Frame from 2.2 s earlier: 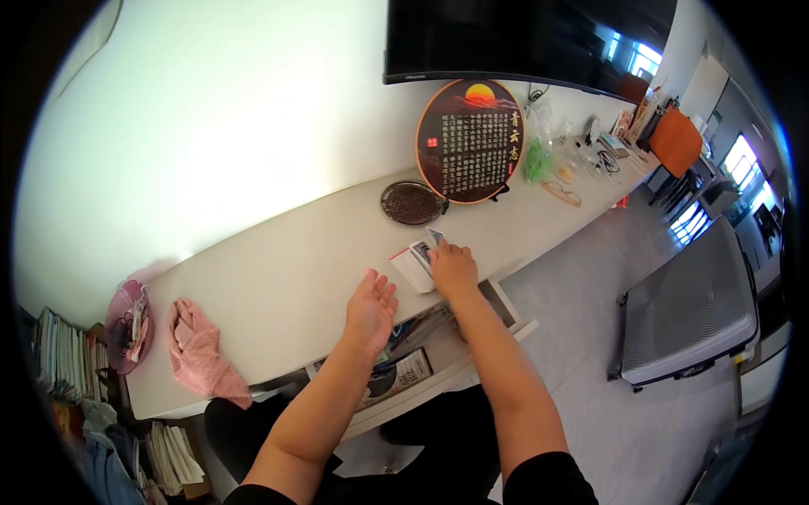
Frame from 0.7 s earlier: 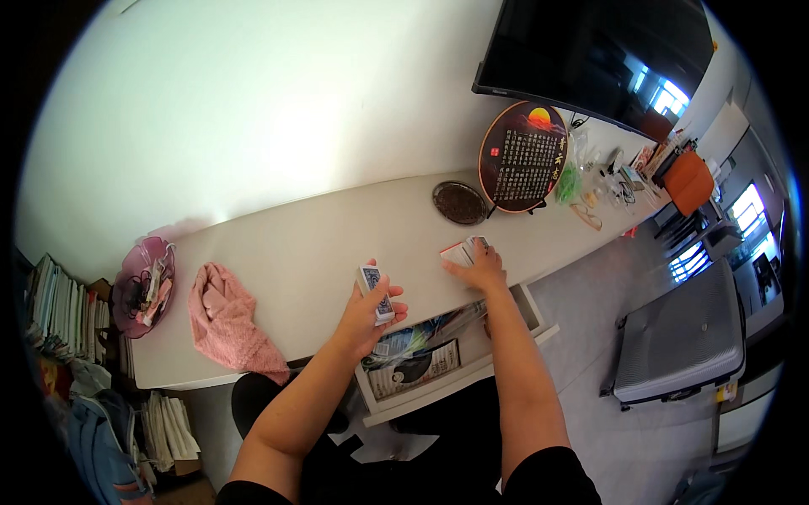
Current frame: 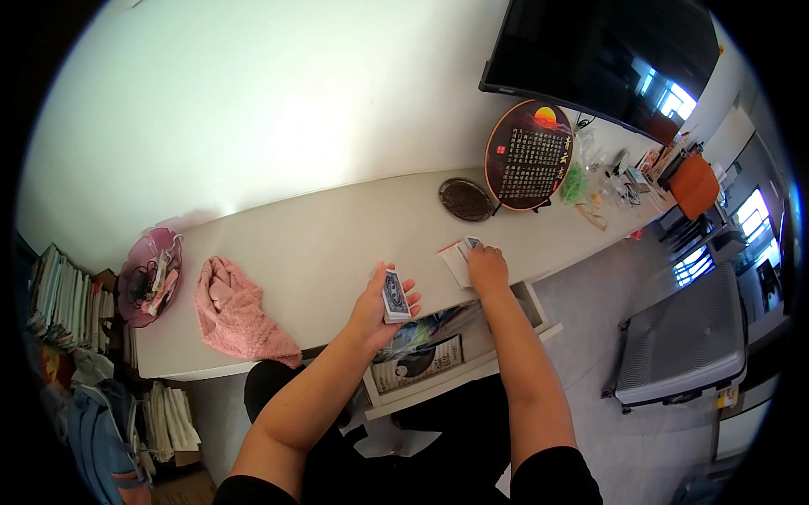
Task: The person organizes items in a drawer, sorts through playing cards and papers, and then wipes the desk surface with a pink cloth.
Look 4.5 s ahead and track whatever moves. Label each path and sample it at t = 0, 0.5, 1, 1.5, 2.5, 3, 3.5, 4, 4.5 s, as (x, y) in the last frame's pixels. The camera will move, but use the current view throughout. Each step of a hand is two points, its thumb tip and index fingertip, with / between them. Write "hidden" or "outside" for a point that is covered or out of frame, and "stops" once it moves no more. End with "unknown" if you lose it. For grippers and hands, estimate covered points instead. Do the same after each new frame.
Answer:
deck of playing cards: (394, 297) (402, 300) (400, 294) (364, 273) (352, 284) (355, 281) (366, 286) (354, 286) (347, 287)
single blue-backed playing card: hidden hidden (460, 267) (460, 267) (451, 261) (416, 260) (402, 288) (407, 308) hidden
left hand: (377, 264)/(395, 267) (384, 270)/(401, 273) (380, 265)/(398, 265) (385, 280)/(363, 248) (375, 290)/(340, 251) (384, 296)/(353, 255) (386, 299)/(362, 260) (380, 300)/(347, 255) (377, 300)/(344, 257)
right hand: (466, 255)/(478, 253) (445, 265)/(472, 256) (488, 242)/(493, 247) (384, 312)/(392, 266) (432, 274)/(460, 249) (405, 272)/(426, 242) (377, 300)/(374, 264) (408, 329)/(404, 310) (379, 318)/(368, 291)

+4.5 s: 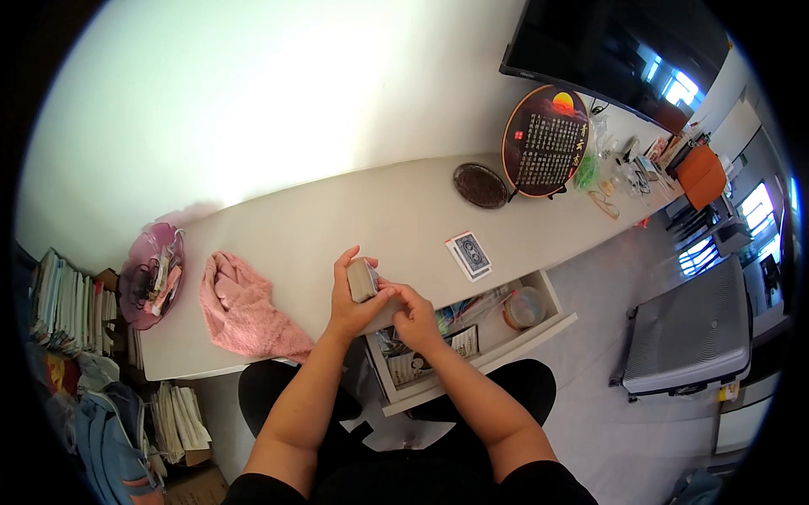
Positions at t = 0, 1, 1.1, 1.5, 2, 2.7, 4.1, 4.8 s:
deck of playing cards: (362, 280) (378, 285) (379, 285) (378, 284) (379, 285) (375, 284) (390, 284) (406, 285)
thin stack of white paper cards: (468, 256) (442, 277) (432, 273) (398, 257) (383, 273) (385, 269) hidden hidden
left hand: (394, 293)/(357, 248) (409, 300)/(374, 253) (409, 300)/(374, 253) (408, 300)/(373, 252) (407, 299)/(367, 250) (403, 301)/(370, 245) (409, 304)/(376, 250) (406, 305)/(369, 250)
right hand: (394, 310)/(383, 283) (454, 288)/(447, 286) (443, 284)/(438, 282) (412, 270)/(411, 263) (396, 296)/(392, 272) (405, 298)/(395, 275) (379, 308)/(387, 268) (406, 289)/(409, 278)

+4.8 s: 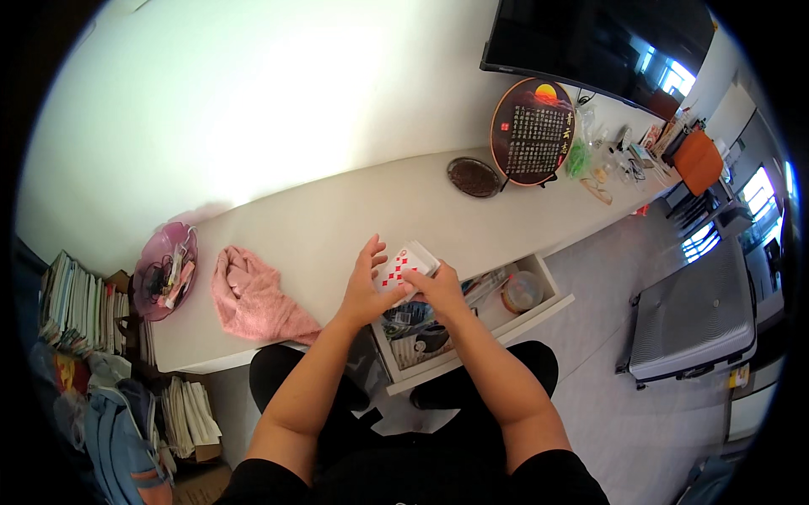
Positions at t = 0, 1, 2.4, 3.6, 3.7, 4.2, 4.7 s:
deck of playing cards: (407, 269) (488, 295) (490, 297) (480, 306) (480, 307) (501, 290) (452, 314)
striped insole package: (429, 342) (429, 342) (429, 342) (447, 356) (446, 354) (429, 275) (398, 260)
left hand: (407, 286)/(371, 237) (466, 307)/(478, 290) (482, 301)/(470, 281) (432, 363)/(427, 355) (424, 364)/(418, 358) (401, 289)/(396, 278) (387, 296)/(369, 288)
right hand: (406, 272)/(410, 263) (493, 270)/(478, 286) (498, 312)/(500, 290) (488, 319)/(492, 295) (486, 317)/(490, 295) (504, 302)/(512, 283) (458, 330)/(464, 305)

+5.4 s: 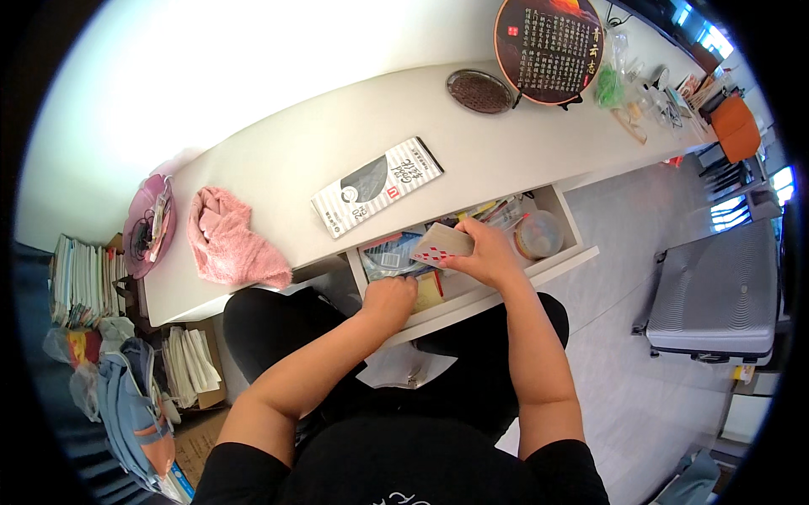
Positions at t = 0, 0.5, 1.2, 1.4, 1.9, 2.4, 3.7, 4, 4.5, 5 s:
deck of playing cards: (442, 246) (453, 242) (463, 260) (427, 285) (433, 278) hidden hidden (401, 310) (408, 309) (408, 309)
bunch of yellow notes and red-edged packets: (426, 290) (418, 295) (404, 303) (349, 256) (355, 248) (360, 247) (408, 281) (399, 267) (411, 277) (417, 288)
small metal thread snips: hidden hidden (406, 298) (406, 298) (406, 298) (475, 285) (505, 270) stops
left hand: (404, 296)/(404, 290) (439, 288)/(437, 280) (386, 288)/(385, 282) (328, 261)/(322, 261) (333, 258)/(326, 262) (341, 259)/(333, 261) (390, 286)/(383, 283) (376, 277)/(370, 270) (380, 282)/(379, 276) (384, 297)/(390, 291)
right hand: (446, 262)/(459, 237) (452, 260)/(469, 233) (465, 275)/(475, 250) (440, 295)/(443, 269) (443, 291)/(447, 268) (485, 274)/(478, 257) (419, 310)/(414, 299) (423, 302)/(419, 287) (431, 288)/(431, 266) (439, 292)/(433, 274)

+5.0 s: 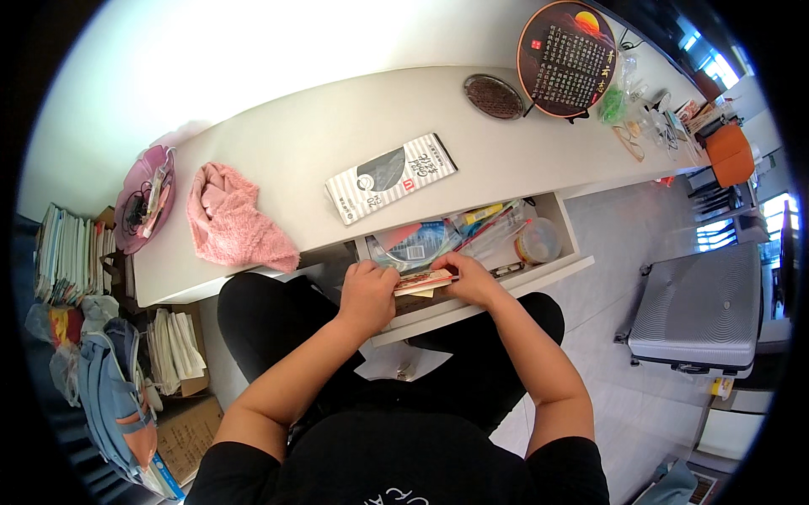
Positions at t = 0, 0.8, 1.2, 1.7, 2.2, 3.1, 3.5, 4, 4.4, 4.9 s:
striped insole package: (392, 178) (392, 178) (392, 178) (392, 178) (433, 197) (496, 266) (487, 259) (487, 259) (487, 259) hidden
clear zip bag with red strip: (493, 236) (493, 236) (489, 239) (480, 226) (493, 223) (499, 237) (498, 229) (498, 229) (498, 229) hidden
white desk drawer: (471, 266) (471, 266) (471, 266) (471, 266) (471, 266) (471, 266) (471, 266) (473, 254) (469, 247) (433, 224)
left hand: (388, 289)/(395, 283) (396, 290)/(395, 283) (385, 270)/(383, 265) (360, 211)/(343, 183) (396, 215)/(387, 196) (462, 280)/(459, 273) (465, 304)/(461, 298) (448, 321)/(448, 311) (439, 298)/(438, 289) (382, 235)/(369, 227)
right hand: (439, 287)/(435, 270) (437, 282)/(438, 269) (474, 263)/(474, 260) (448, 229)/(455, 228) (507, 185)/(508, 184) (519, 230)/(521, 228) (511, 253)/(513, 254) (467, 310)/(465, 298) (458, 289)/(458, 279) (436, 239)/(450, 253)

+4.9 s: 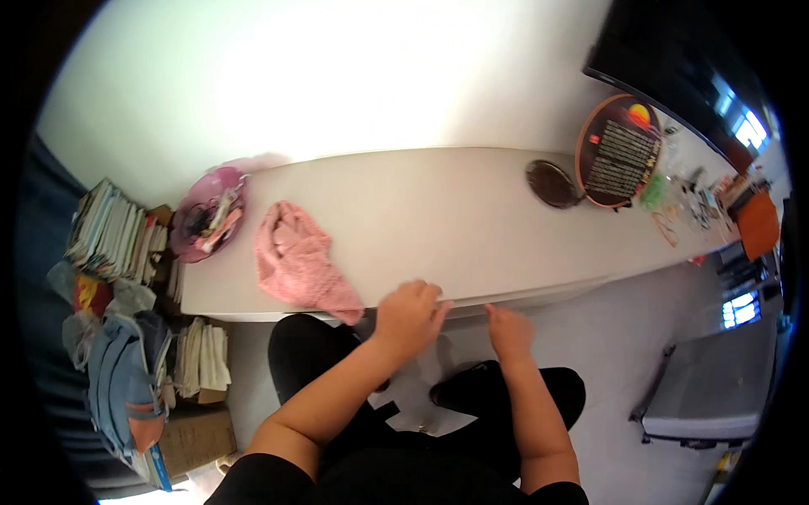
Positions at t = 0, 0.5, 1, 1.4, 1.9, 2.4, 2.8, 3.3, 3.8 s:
fluffy pink cloth: (300, 263) (303, 253) (359, 296) (327, 292) (338, 290) (330, 269) (336, 291) (327, 250) (313, 234)
left hand: (442, 306)/(432, 297) (267, 258)/(261, 250) (318, 281)/(350, 277) (250, 263)/(285, 248) (285, 240)/(305, 237) (269, 255)/(279, 239) (264, 271)/(263, 263) (279, 227)/(305, 224) (259, 239)/(248, 238)
right hand: (483, 313)/(493, 327) (288, 286)/(285, 266) (383, 255)/(359, 254) (408, 248)/(423, 221) (342, 255)/(361, 254) (401, 201)/(404, 210) (415, 224)/(419, 221) (342, 210)/(353, 214) (278, 251)/(276, 219)

